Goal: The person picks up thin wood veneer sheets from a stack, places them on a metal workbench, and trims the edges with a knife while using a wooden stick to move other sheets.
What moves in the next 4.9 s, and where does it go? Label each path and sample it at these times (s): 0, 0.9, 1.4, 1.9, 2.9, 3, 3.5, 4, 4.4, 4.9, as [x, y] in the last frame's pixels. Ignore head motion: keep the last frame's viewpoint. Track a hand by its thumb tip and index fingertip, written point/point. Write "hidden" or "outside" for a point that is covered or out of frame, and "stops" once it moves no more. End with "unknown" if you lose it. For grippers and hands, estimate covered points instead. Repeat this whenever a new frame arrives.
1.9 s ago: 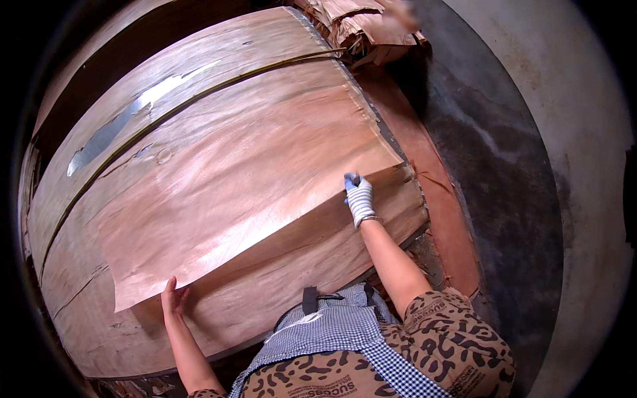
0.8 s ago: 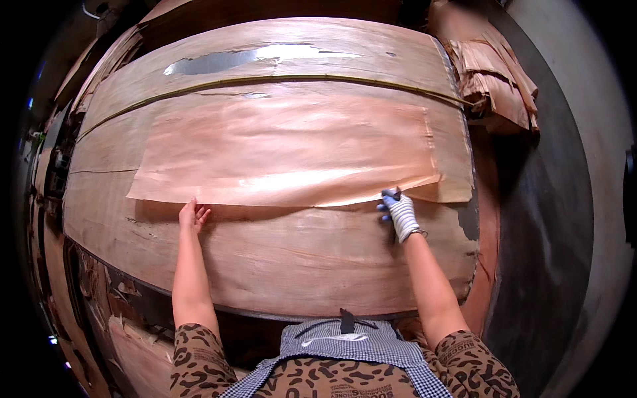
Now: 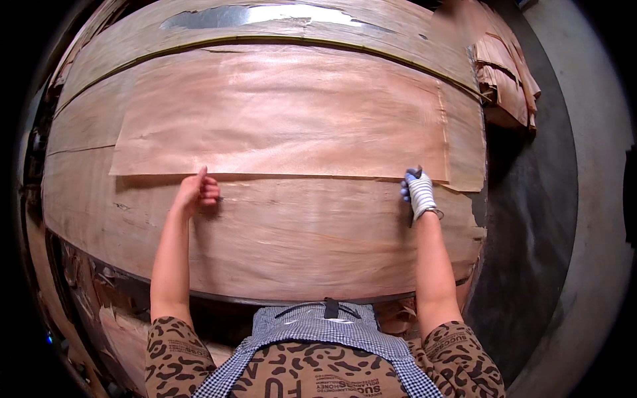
pinkish wood veneer sheet: [284, 114] [288, 133] stops
small black knife: [417, 174] [177, 113] [266, 171] [303, 183] [343, 125] [332, 114] [151, 111] [286, 62] [394, 85] [448, 176]
left hand: [203, 169]/[209, 182] [146, 120]/[139, 110] [141, 123]/[139, 113] [298, 141]/[292, 120] [255, 125]/[249, 108] [165, 112]/[158, 105] [154, 121]/[141, 102] [237, 78]/[238, 67] [278, 74]/[275, 62] [383, 93]/[382, 76]
right hand: [407, 173]/[407, 171] [181, 119]/[188, 114] [268, 169]/[276, 167] [322, 186]/[324, 184] [340, 126]/[339, 120] [325, 117]/[325, 113] [162, 99]/[169, 99] [294, 60]/[303, 64] [395, 84]/[398, 86] [453, 178]/[452, 176]

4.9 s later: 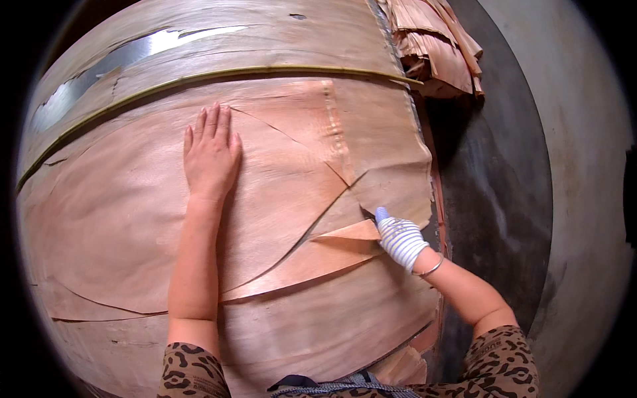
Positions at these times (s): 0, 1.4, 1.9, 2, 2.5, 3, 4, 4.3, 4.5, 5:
small black knife: [370, 216] [155, 251] [130, 241] [83, 326] outside outside outside outside outside outside
large forked veneer offcut: hidden hidden hidden hidden [76, 307] [102, 378] outside outside outside hidden
right hand: [378, 219]/[378, 213] [167, 253]/[161, 246] [130, 253]/[133, 242] [95, 349]/[95, 328] outside outside outside outside outside outside

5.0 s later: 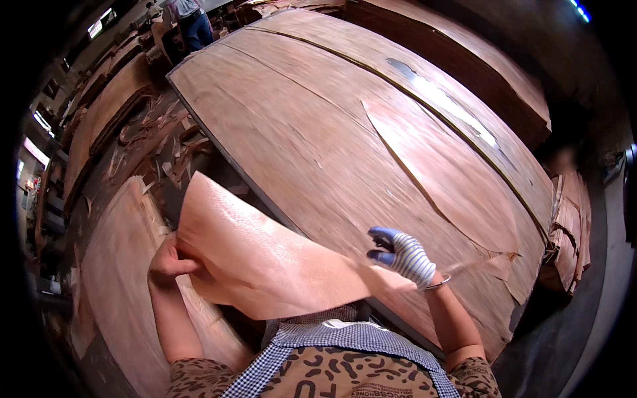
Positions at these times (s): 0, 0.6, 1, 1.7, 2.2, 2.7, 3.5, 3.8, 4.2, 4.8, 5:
small black knife: [383, 242] [329, 188] [308, 170] [254, 90] [232, 73] [253, 56] [232, 50] [240, 61] [237, 53] [267, 54] [268, 51]
large forked veneer offcut: [259, 264] [207, 157] [211, 141] [196, 77] [200, 67] [216, 51] stops
left hand: [196, 267]/[205, 239] [184, 146]/[200, 128] [194, 125]/[207, 114] [194, 79]/[201, 74] [192, 69]/[193, 69] [212, 52]/[212, 51] [228, 49]/[231, 45] [232, 52]/[233, 45] [233, 52]/[232, 43] [231, 54]/[234, 48] [230, 54]/[233, 51]
right hand: [372, 256]/[372, 234] [314, 208]/[313, 203] [300, 179]/[301, 178] [254, 89]/[256, 87] [231, 73]/[234, 73] [252, 55]/[255, 56] [233, 51]/[235, 52] [243, 58]/[246, 59] [240, 52]/[242, 52] [263, 56]/[267, 55] [263, 54]/[267, 53]

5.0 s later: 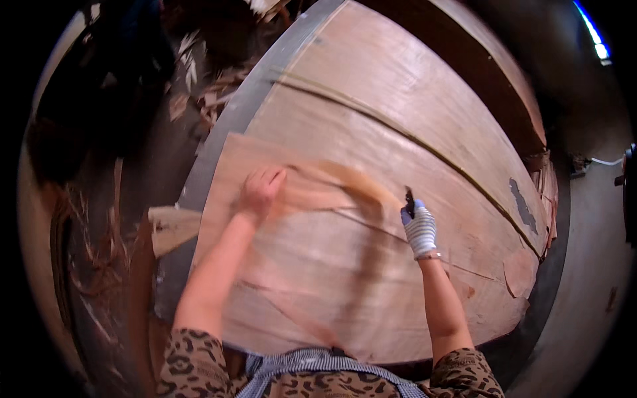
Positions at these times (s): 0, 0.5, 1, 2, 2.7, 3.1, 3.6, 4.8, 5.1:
small black knife: [410, 203] [408, 285] [465, 356] [409, 395] outside [448, 397] [490, 370] [508, 339] [514, 322]
large forked veneer offcut: [229, 199] [244, 259] [338, 284] [393, 345] [437, 379] hidden hidden hidden hidden
narrow veneer strip: [353, 182] [321, 220] [485, 313] [427, 361] [423, 389] hidden hidden hidden hidden
left hand: [278, 189]/[281, 178] [284, 189]/[292, 173] [355, 252]/[378, 250] [370, 372]/[391, 367] [442, 369]/[441, 368] [494, 335]/[497, 333] [521, 273]/[525, 267] [522, 303]/[525, 299] [523, 283]/[523, 280]
right hand: [404, 210]/[411, 209] [397, 283]/[404, 279] [461, 350]/[458, 354] [405, 395]/[402, 396] outside [418, 396]/[416, 396] [489, 369]/[489, 369] [507, 340]/[506, 342] [514, 322]/[513, 322]

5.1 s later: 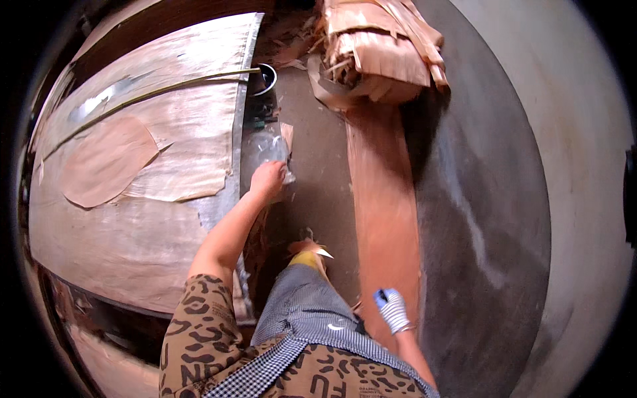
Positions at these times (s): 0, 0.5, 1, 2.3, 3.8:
small black knife: [382, 297] [391, 185] [341, 80] hidden [218, 298]
strip of white tape: [283, 164] [310, 134] [347, 84] [372, 42] [223, 324]
left hand: [284, 172]/[284, 165] [338, 153]/[337, 152] [316, 116]/[315, 122] [294, 101]/[274, 101] [164, 323]/[155, 313]
right hand: [376, 295]/[380, 296] [394, 187]/[387, 177] [352, 85]/[335, 79] [381, 42]/[380, 43] [199, 295]/[207, 296]

